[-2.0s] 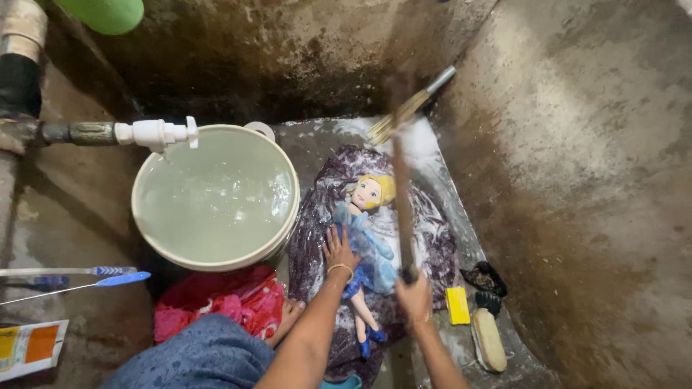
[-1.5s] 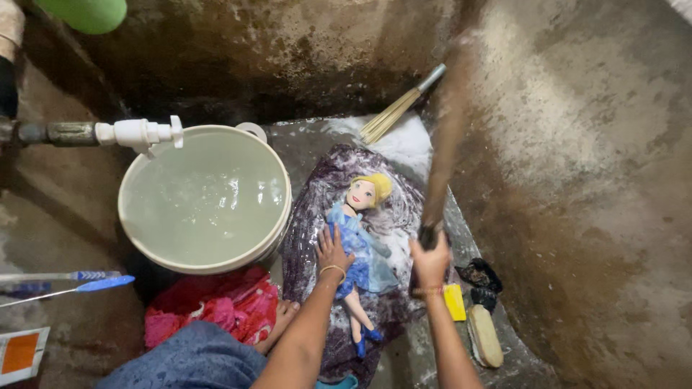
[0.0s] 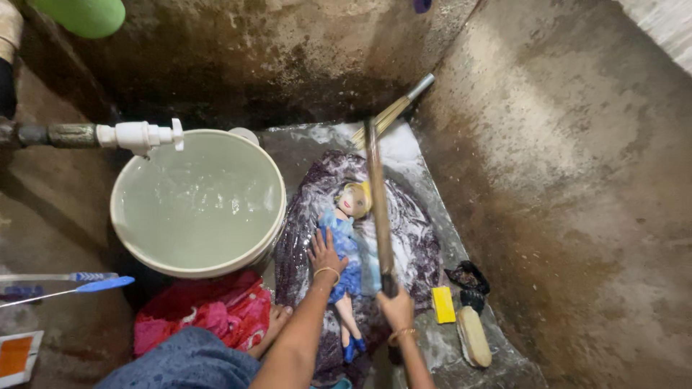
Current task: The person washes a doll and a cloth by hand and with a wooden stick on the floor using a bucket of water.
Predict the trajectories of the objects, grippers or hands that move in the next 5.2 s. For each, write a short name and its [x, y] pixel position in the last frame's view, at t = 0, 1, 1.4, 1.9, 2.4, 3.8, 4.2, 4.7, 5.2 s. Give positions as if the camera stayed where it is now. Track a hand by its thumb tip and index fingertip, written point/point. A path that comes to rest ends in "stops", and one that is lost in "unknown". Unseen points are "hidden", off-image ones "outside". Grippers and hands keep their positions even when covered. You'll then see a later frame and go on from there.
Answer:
wooden stick: [382, 227] [456, 182] [373, 256] [414, 156] [341, 263] [379, 261] [418, 211] [386, 271] [441, 235]
blonde doll in blue dress: [344, 259] [370, 220] [365, 201] stops
left hand: [349, 259]/[326, 226] [364, 204]/[362, 203] [343, 247]/[343, 247] [326, 282]/[300, 256] [325, 287]/[302, 256] [324, 287]/[300, 255] [324, 267]/[301, 252] [350, 271]/[341, 239] [351, 270]/[343, 237]
right hand: [378, 294]/[388, 290] [425, 263]/[435, 260] [361, 310]/[369, 303] [375, 262]/[388, 258] [340, 322]/[351, 311] [364, 308]/[371, 312] [390, 279]/[397, 285] [375, 308]/[371, 324] [409, 289]/[419, 293]

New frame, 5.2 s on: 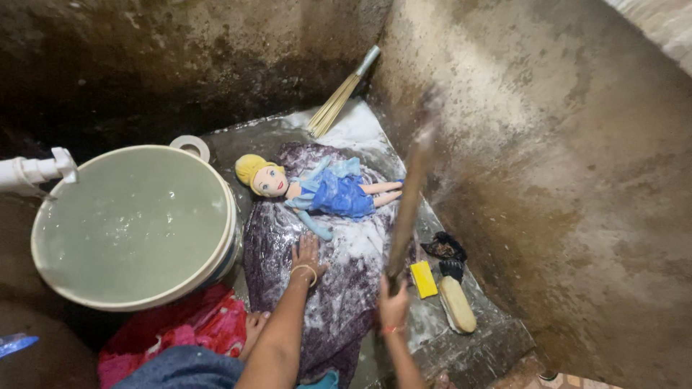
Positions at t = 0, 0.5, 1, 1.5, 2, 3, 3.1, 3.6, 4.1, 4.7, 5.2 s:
wooden stick: [407, 216] [417, 210] [384, 256] [389, 265] [396, 256] [396, 237] [395, 233] [364, 210] [344, 207] [305, 198] [286, 206]
left hand: [327, 266]/[313, 235] [328, 265]/[313, 234] [328, 266]/[314, 235] [330, 265]/[313, 234] [329, 263]/[314, 234] [396, 269]/[393, 271] [391, 272]/[389, 273] [367, 260]/[365, 266] [346, 254]/[347, 259] [323, 247]/[327, 255] [307, 245]/[314, 251]
right hand: [382, 277]/[394, 278] [394, 272]/[392, 282] [378, 299]/[380, 315] [379, 299]/[389, 307] [383, 296]/[387, 308] [373, 293]/[381, 288] [369, 298]/[376, 290] [352, 292]/[359, 287] [337, 287]/[343, 278] [323, 284]/[330, 275] [313, 283]/[324, 270]

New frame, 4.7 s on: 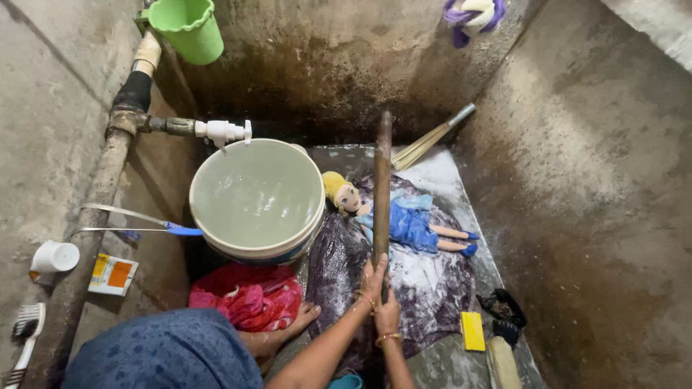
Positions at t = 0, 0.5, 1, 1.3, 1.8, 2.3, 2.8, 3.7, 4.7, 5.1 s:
wooden stick: [381, 211] [363, 213] [349, 221] [348, 249] [358, 248] [372, 249] [394, 240] [398, 243] [404, 267] [407, 262]
left hand: [385, 256]/[385, 266] [372, 250]/[374, 259] [359, 251]/[368, 268] [354, 254]/[369, 273] [367, 262]/[374, 286] [386, 266]/[388, 284] [397, 271]/[398, 285] [397, 273]/[397, 288] [411, 279]/[407, 298] [411, 277]/[414, 294]
right hand: [375, 289]/[381, 286] [367, 285]/[378, 279] [364, 290]/[375, 287] [361, 292]/[373, 298] [366, 301]/[375, 311] [376, 307]/[378, 311] [388, 307]/[384, 313] [389, 309]/[395, 305] [396, 305]/[396, 307] [403, 306]/[401, 310]

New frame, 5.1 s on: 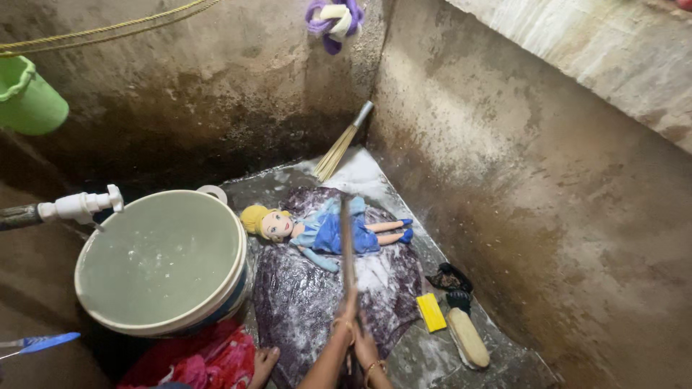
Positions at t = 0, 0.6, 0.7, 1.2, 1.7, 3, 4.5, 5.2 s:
wooden stick: [348, 270] [350, 276] [350, 274] [372, 277] [386, 276] [317, 269] [337, 249] [427, 170]
blonde doll in blue dress: [332, 232] [332, 232] [332, 232] [332, 232] [332, 232] [332, 232] [326, 237] [348, 233]
left hand: [354, 284]/[363, 299] [355, 294]/[368, 314] [357, 295]/[362, 312] [376, 297]/[380, 316] [387, 291]/[388, 308] [323, 281]/[338, 300] [264, 231]/[260, 237] [355, 247]/[357, 221]
right hand: [355, 315]/[356, 318] [358, 326]/[355, 344] [358, 330]/[362, 332] [368, 325]/[370, 326] [377, 326]/[374, 338] [335, 318]/[340, 333] [349, 308]/[344, 320] [397, 273]/[386, 276]

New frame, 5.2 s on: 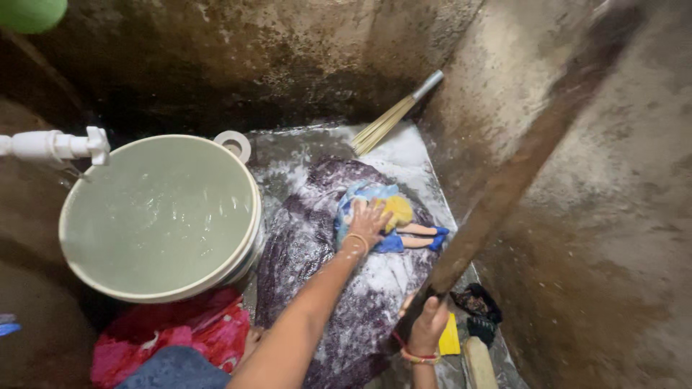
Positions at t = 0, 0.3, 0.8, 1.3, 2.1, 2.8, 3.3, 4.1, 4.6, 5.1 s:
wooden stick: [510, 182] [530, 188] [403, 235] [368, 270] [379, 274] [399, 180] [353, 284] [394, 194] [342, 265] [456, 145]
blonde doll in blue dress: [378, 223] [379, 220] [365, 231] stops
left hand: [383, 240]/[392, 211] [387, 204]/[385, 179] [336, 264]/[316, 247] [340, 302]/[312, 260] [341, 301]/[314, 259] [236, 158]/[243, 160] [205, 164]/[226, 162] [128, 188]/[138, 188] [283, 125]/[312, 139] [187, 152]/[199, 152]
right hand: [437, 301]/[419, 295] [420, 301]/[411, 301] [388, 297]/[381, 311] [357, 316]/[352, 332] [365, 317]/[360, 334] [357, 269]/[374, 263] [330, 333]/[342, 332] [352, 281]/[362, 282] [322, 315]/[334, 311] [371, 251]/[380, 252]

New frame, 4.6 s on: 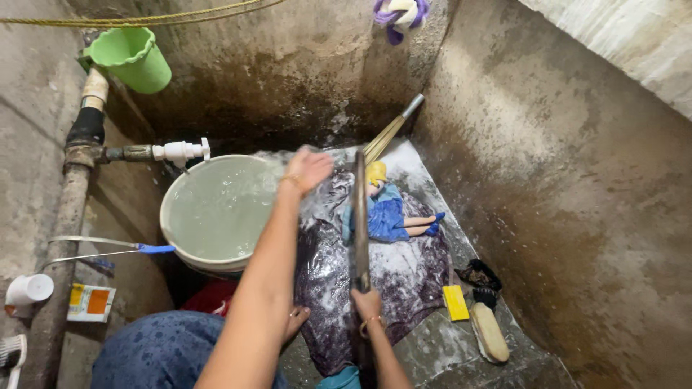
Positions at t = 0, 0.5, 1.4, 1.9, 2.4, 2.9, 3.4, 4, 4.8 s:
wooden stick: [361, 249] [428, 138] [390, 175] [365, 251] [415, 136] [366, 257] [435, 136] [373, 251] [364, 247]
left hand: [307, 145]/[328, 154] [242, 172]/[249, 173] [333, 163]/[319, 153] [301, 189]/[285, 172] [303, 196]/[283, 176] [309, 205]/[302, 187] [309, 204]/[303, 196] [308, 202]/[303, 199] [308, 211]/[298, 200]
right hand: [351, 288]/[360, 287] [380, 223]/[388, 224] [367, 237]/[379, 234] [352, 284]/[354, 296] [381, 213]/[391, 212] [349, 287]/[351, 297] [389, 208]/[394, 215] [360, 282]/[362, 292] [353, 283]/[362, 287]

